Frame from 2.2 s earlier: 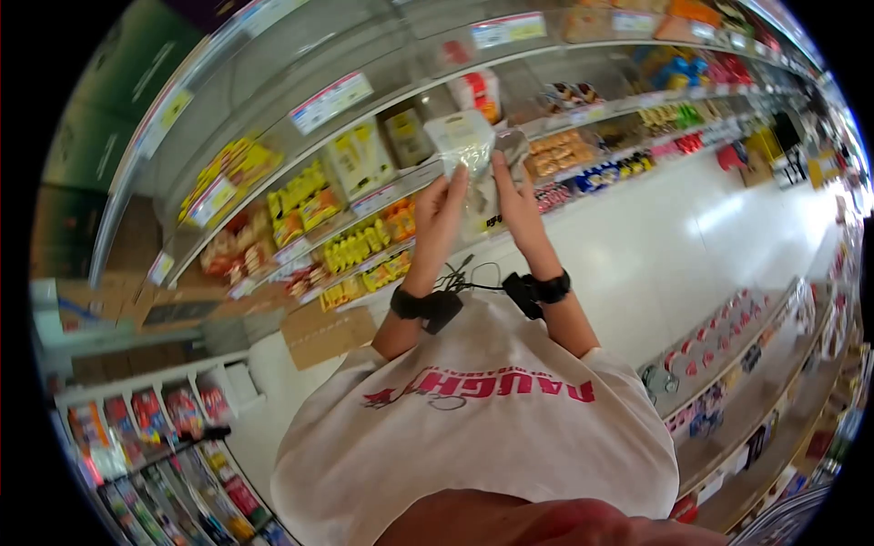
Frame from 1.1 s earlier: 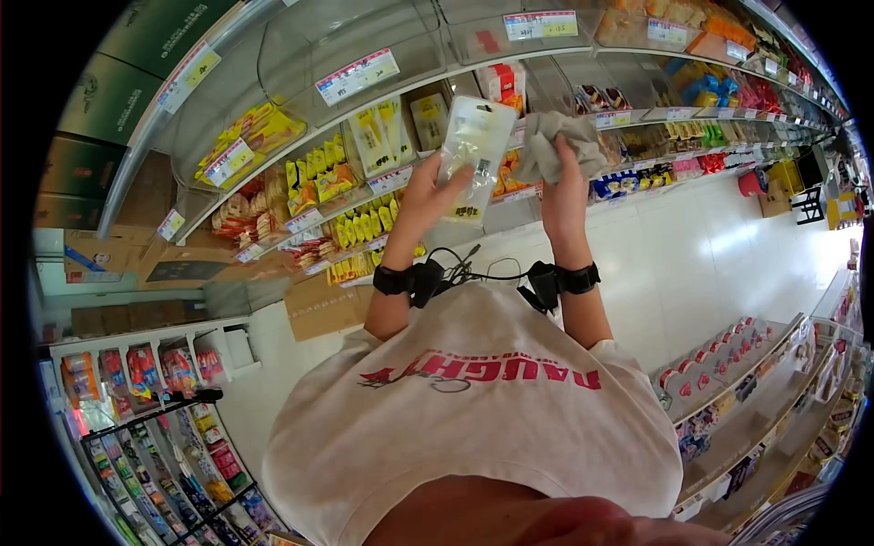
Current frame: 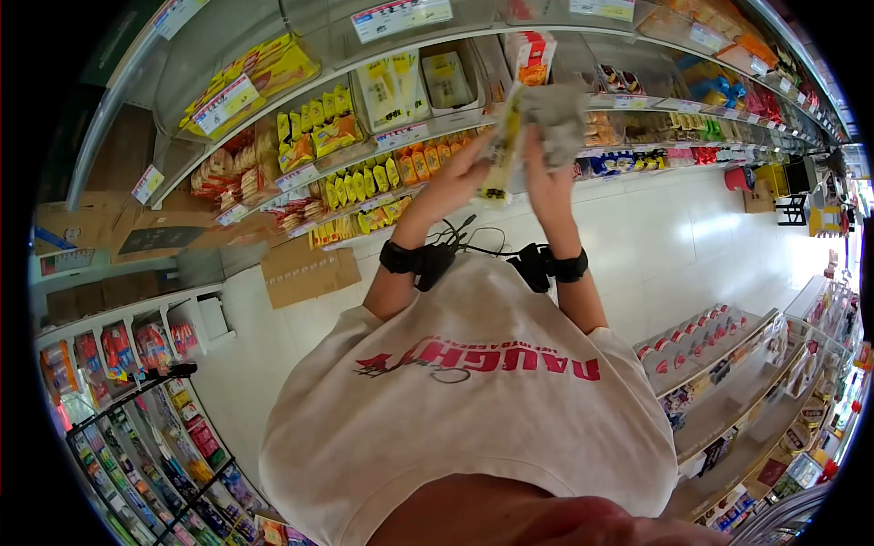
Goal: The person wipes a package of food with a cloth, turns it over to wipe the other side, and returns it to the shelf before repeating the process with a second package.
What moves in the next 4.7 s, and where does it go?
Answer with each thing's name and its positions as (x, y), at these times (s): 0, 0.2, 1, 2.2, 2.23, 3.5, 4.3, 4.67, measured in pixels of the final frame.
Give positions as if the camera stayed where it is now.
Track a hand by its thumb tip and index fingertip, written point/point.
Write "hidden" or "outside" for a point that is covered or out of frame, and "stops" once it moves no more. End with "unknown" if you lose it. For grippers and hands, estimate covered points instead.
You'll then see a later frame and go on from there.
grey cloth: (553, 117) (524, 116) (408, 161) (456, 64) (456, 65) (441, 70) (476, 71) (472, 84)
clear and yellow food package: (505, 145) (492, 171) (383, 131) (387, 98) (387, 98) (387, 98) hidden hidden
clear and yellow food package: (447, 79) (447, 79) (447, 79) hidden hidden hidden (422, 80) (414, 85)
left hand: (492, 162)/(497, 127) (481, 171)/(486, 139) (354, 137)/(361, 127) (443, 73)/(441, 65) (444, 71)/(442, 67) (454, 69)/(448, 85) (427, 75)/(427, 75) (432, 91)/(432, 91)
right hand: (532, 133)/(535, 115) (507, 117)/(499, 109) (385, 161)/(393, 150) (436, 59)/(443, 60) (434, 64)/(441, 66) (433, 85)/(440, 91) (476, 57)/(470, 55) (484, 72)/(482, 69)

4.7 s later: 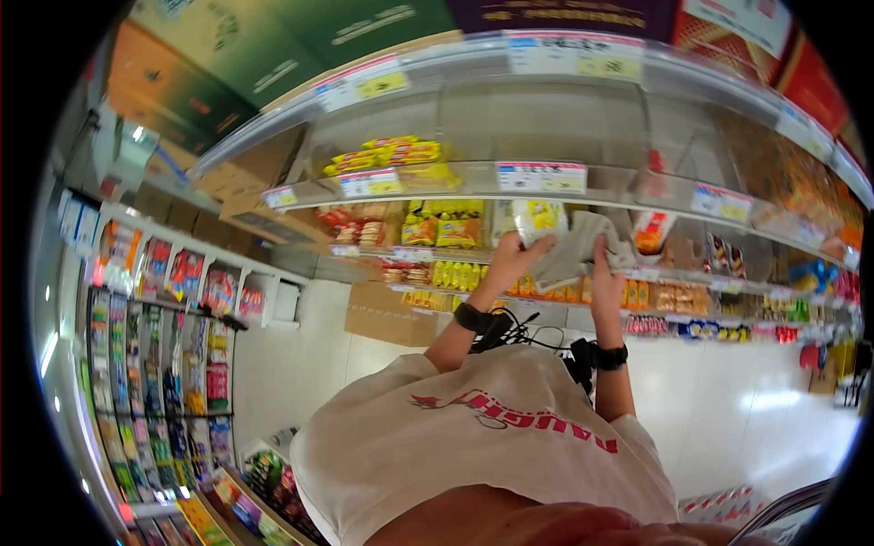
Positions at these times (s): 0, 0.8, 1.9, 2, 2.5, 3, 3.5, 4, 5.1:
grey cloth: (587, 246) (580, 247) (606, 261) (599, 260) (532, 277) (516, 297) (622, 279) (564, 291) (575, 234)
clear and yellow food package: (539, 222) (541, 222) (545, 273) (532, 263) (503, 289) (497, 250) (554, 253) (538, 233) (507, 221)
left hand: (550, 242)/(551, 239) (547, 240)/(529, 206) (545, 269)/(548, 261) (523, 258)/(525, 253) (499, 277)/(509, 261) (482, 269)/(497, 270) (539, 282)/(545, 288) (524, 260)/(535, 261) (545, 249)/(553, 241)
right hand: (601, 239)/(600, 232) (562, 263)/(568, 249) (582, 259)/(593, 239) (570, 259)/(579, 241) (506, 283)/(511, 269) (498, 300)/(505, 287) (576, 294)/(586, 275) (558, 318)/(570, 270) (562, 228)/(570, 220)

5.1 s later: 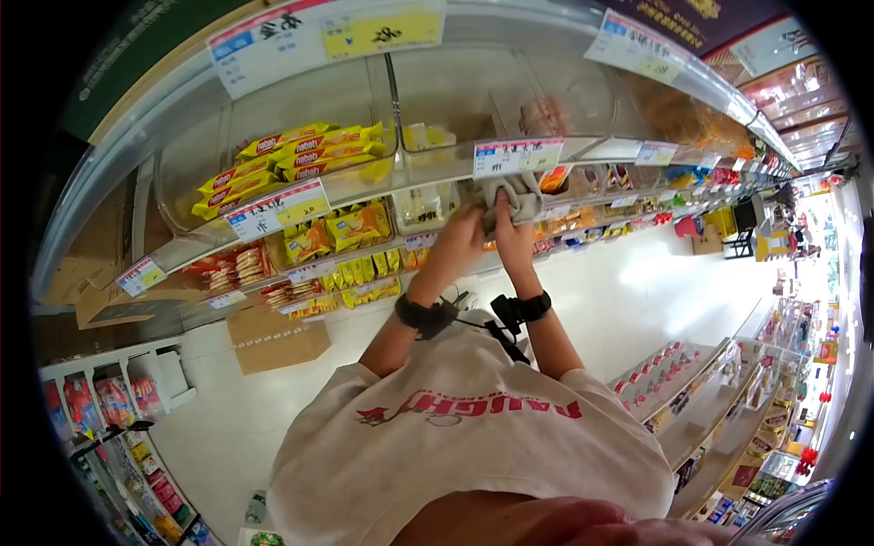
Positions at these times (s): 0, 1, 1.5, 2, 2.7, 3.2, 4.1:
grey cloth: (512, 198) (472, 177) (469, 177) (477, 178) (510, 215) (500, 241) (589, 252)
clear and yellow food package: hidden hidden hidden hidden (462, 193) (478, 205) (550, 202)
left hand: (482, 221)/(487, 209) (479, 198)/(477, 197) (479, 203)/(478, 188) (475, 211)/(475, 202) (468, 218)/(466, 220) (470, 229)/(470, 223) (558, 248)/(566, 230)
right hand: (500, 196)/(500, 184) (472, 178)/(476, 180) (466, 181)/(470, 184) (471, 180)/(475, 175) (526, 198)/(521, 186) (521, 235)/(516, 214) (595, 245)/(587, 234)

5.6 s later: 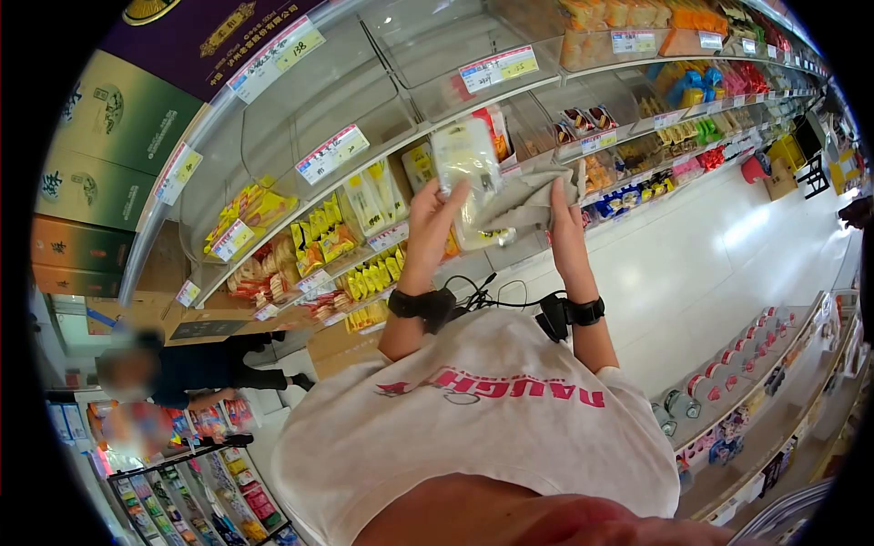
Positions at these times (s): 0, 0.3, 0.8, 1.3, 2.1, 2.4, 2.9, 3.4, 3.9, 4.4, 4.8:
grey cloth: (535, 198) (539, 201) (527, 193) (506, 202) (487, 189) (469, 177) (378, 230) (373, 204) (419, 169) (425, 167) (428, 167)
clear and yellow food package: (471, 180) (517, 234) (493, 182) (473, 191) (468, 233) (432, 218) (391, 212) (380, 204) (375, 211) stops
left hand: (471, 188)/(475, 181) (505, 240)/(518, 224) (482, 194)/(466, 173) (462, 193)/(471, 203) (449, 242)/(455, 230) (405, 232)/(412, 227) (345, 209)/(354, 212) (348, 206)/(350, 199) (418, 204)/(418, 192) (428, 194)/(429, 186) (441, 191)/(435, 181)
right hand: (546, 190)/(537, 186) (542, 177)/(536, 177) (504, 199)/(509, 186) (480, 216)/(482, 204) (460, 193)/(476, 170) (446, 187)/(460, 169) (375, 242)/(369, 215) (366, 219)/(365, 195) (406, 164)/(410, 162) (410, 167)/(415, 166) (413, 166)/(418, 165)

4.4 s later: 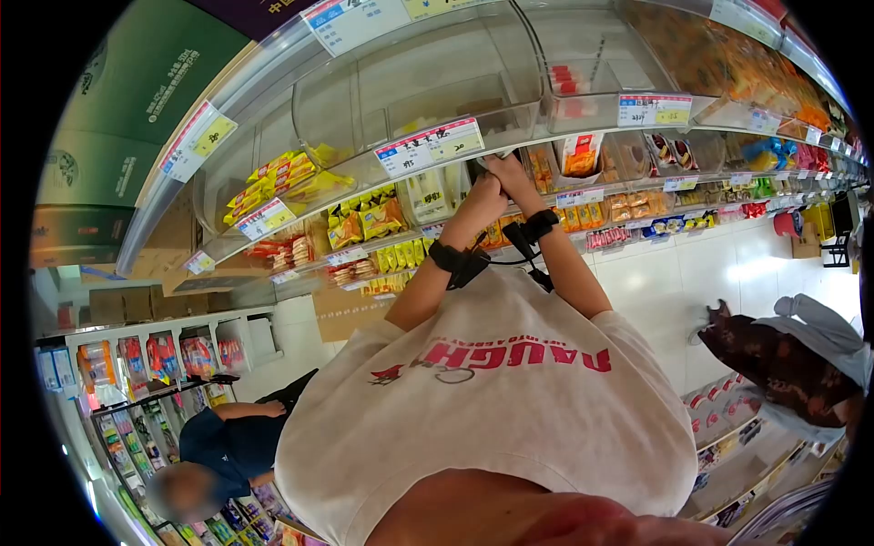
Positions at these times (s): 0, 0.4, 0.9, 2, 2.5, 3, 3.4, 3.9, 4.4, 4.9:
grey cloth: (497, 156) (499, 155) (499, 154) (507, 154) (516, 162) (565, 166) (483, 182) (477, 201) (507, 186) (512, 187)
clear and yellow food package: hidden hidden hidden hidden (483, 165) (471, 182) (467, 195) (453, 206) (459, 209) (479, 202)
left hand: (501, 192)/(502, 182) (512, 189)/(505, 175) (513, 185)/(510, 175) (508, 163)/(513, 166) (503, 174)/(495, 145) (475, 175)/(476, 168) (466, 190)/(472, 179) (454, 213)/(459, 208) (460, 222)/(462, 220) (464, 200)/(457, 195)
right hand: (482, 152)/(484, 150) (484, 152)/(487, 149) (485, 153)/(485, 154) (487, 148)/(488, 151) (506, 152)/(502, 149) (545, 170)/(552, 155) (481, 202)/(481, 193) (473, 206)/(473, 197) (510, 175)/(504, 169) (495, 194)/(498, 186)

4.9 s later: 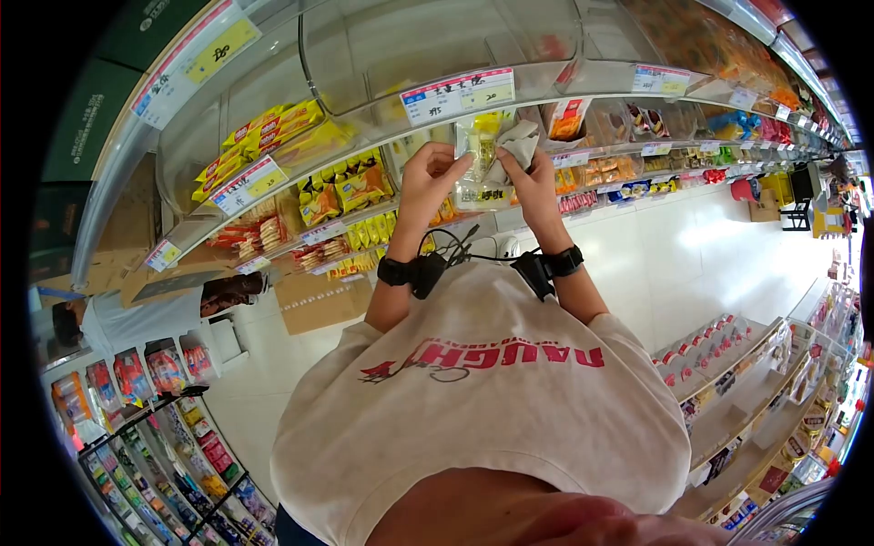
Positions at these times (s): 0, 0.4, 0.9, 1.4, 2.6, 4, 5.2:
grey cloth: (516, 146) (518, 138) (504, 141) (470, 164) (501, 173) (581, 248) (452, 238)
clear and yellow food package: (482, 161) (489, 159) (474, 149) (454, 171) (480, 186) (555, 208) (428, 191)
left hand: (469, 159)/(459, 155) (478, 162)/(471, 162) (463, 147)/(449, 137) (447, 139)/(471, 153) (471, 196)/(469, 174) (566, 203)/(560, 199) (421, 223)/(422, 219)
right hand: (500, 153)/(500, 146) (503, 143)/(500, 136) (493, 149)/(495, 134) (455, 187)/(456, 162) (505, 167)/(501, 158) (580, 237)/(571, 226) (437, 229)/(441, 209)

